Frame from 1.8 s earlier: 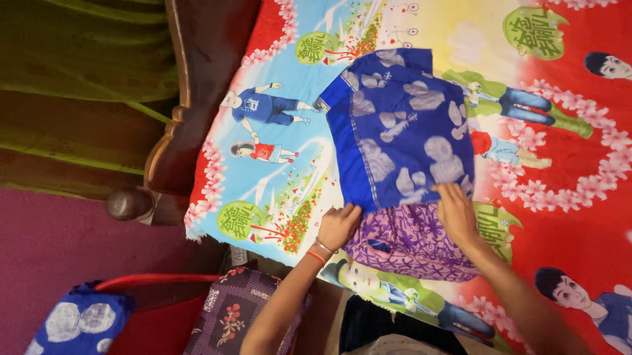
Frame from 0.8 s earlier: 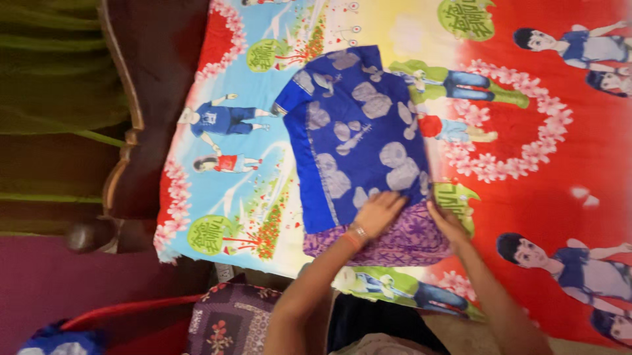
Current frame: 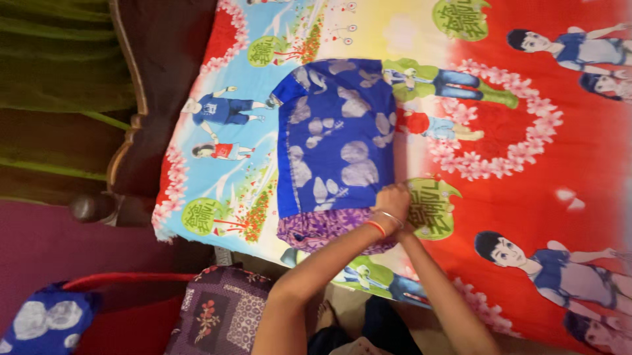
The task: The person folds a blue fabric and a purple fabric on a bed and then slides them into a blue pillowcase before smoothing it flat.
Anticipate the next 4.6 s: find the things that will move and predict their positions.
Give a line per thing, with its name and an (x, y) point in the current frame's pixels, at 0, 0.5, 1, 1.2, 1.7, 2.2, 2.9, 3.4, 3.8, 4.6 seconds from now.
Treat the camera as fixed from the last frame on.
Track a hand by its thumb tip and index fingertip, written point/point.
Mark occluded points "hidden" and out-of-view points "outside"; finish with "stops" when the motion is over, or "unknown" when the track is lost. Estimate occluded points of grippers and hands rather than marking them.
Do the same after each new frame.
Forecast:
blue patterned pillowcase: (336, 140) (331, 133) (330, 120) (327, 78) (292, 101) (295, 96) (302, 77) (329, 10) (346, 77) (348, 105)
pink and purple floral pillow: (321, 229) (339, 227) (335, 211) (350, 139) outside outside outside outside (357, 128) (357, 185)
left hand: (400, 194)/(400, 191) (274, 206)/(269, 192) (274, 186)/(277, 176) (259, 115)/(270, 120) outside outside outside outside (272, 133)/(271, 132) (322, 178)/(329, 170)
right hand: (375, 206)/(381, 190) (401, 203)/(404, 187) (394, 170)/(390, 158) (406, 120)/(402, 114) outside outside outside outside (439, 128)/(440, 130) (397, 193)/(389, 181)

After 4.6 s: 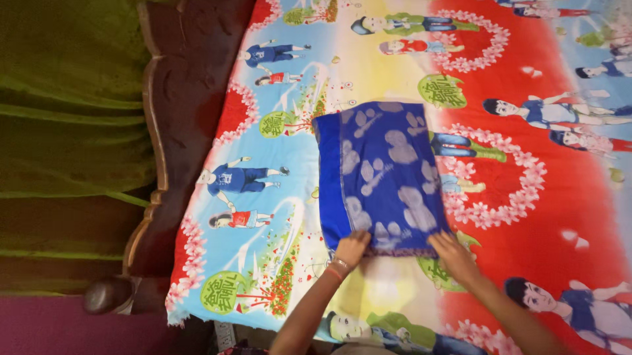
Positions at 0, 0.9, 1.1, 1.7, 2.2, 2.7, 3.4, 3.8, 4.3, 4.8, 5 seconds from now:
blue patterned pillowcase: (378, 177) (388, 189) (384, 182) (382, 182) (383, 183) (383, 188) (388, 187) (363, 165) (299, 91) (280, 38) (280, 56)
left hand: (361, 248)/(366, 239) (382, 155)/(374, 138) (388, 173)/(378, 152) (355, 186)/(337, 174) (342, 212)/(327, 200) (326, 206)/(310, 203) (333, 170)/(326, 168) (301, 119)/(301, 111) (234, 49)/(234, 40) (216, 0)/outside (244, 44)/(236, 22)
right hand: (440, 257)/(429, 245) (389, 149)/(389, 136) (384, 164)/(388, 145) (408, 187)/(414, 169) (427, 209)/(437, 194) (428, 199)/(449, 183) (410, 165)/(426, 161) (385, 124)/(393, 120) (316, 57)/(326, 53) (297, 15)/(302, 13) (289, 51)/(299, 50)

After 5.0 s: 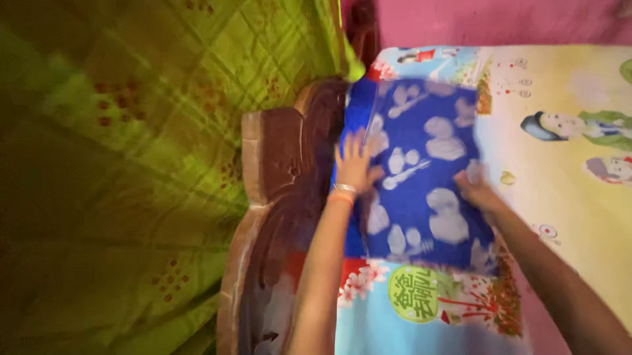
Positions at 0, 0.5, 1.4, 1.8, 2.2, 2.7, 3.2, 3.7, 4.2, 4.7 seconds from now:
blue patterned pillowcase: (413, 173) (401, 168) (396, 201) stops
pink and purple floral pillow: hidden (412, 249) (395, 264) (395, 264) (395, 264) (395, 264) hidden hidden hidden hidden
left hand: (378, 173)/(372, 139) (342, 236)/(358, 209) (368, 284)/(371, 261) outside/(469, 351) outside outside outside unknown
right hand: (449, 183)/(462, 179) (436, 244)/(452, 210) (462, 313)/(461, 282) outside outside outside unknown

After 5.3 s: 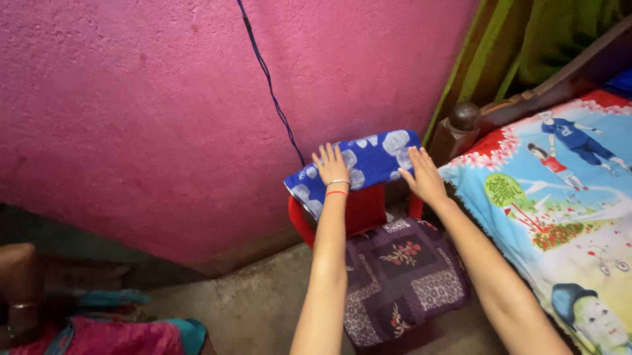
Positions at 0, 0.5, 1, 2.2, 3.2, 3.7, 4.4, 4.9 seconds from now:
blue patterned pillowcase: (357, 168) (353, 167) (355, 169) (585, 284) outside outside outside outside
left hand: (349, 168)/(335, 145) (322, 162)/(320, 158) (405, 188)/(406, 184) outside outside outside outside outside
right hand: (400, 170)/(412, 148) (378, 168)/(387, 151) (404, 156)/(398, 157) outside outside outside outside outside

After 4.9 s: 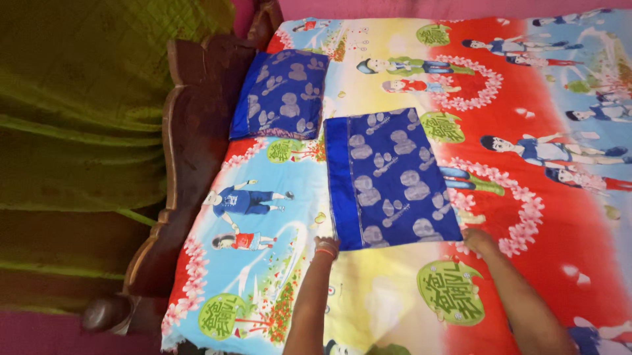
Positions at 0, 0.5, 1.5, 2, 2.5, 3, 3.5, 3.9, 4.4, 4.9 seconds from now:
blue patterned pillowcase: (390, 179) (380, 171) stops
left hand: (336, 248)/(340, 239) (357, 228)/(350, 206) outside outside outside outside outside outside outside outside
right hand: (453, 241)/(453, 233) (426, 221)/(435, 198) outside/(303, 320) outside outside outside outside outside outside outside

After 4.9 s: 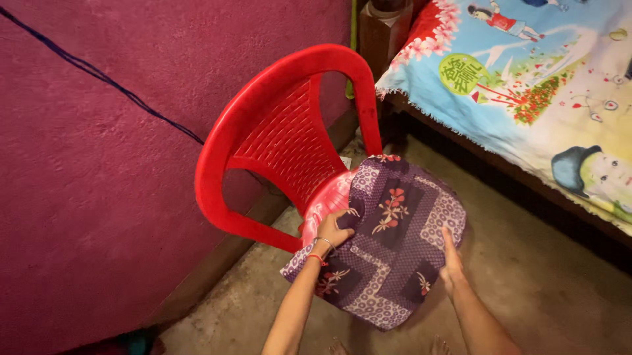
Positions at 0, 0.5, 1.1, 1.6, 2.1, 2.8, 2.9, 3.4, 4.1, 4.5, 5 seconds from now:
dark purple patchwork pillow: (385, 242) (471, 240) outside outside outside outside outside outside outside outside outside
left hand: (353, 233)/(352, 212) (411, 232)/(405, 207) (612, 222)/(608, 183) outside outside outside outside outside outside outside outside
right hand: (446, 229)/(440, 236) (557, 222)/(547, 216) outside outside outside outside outside outside outside outside outside

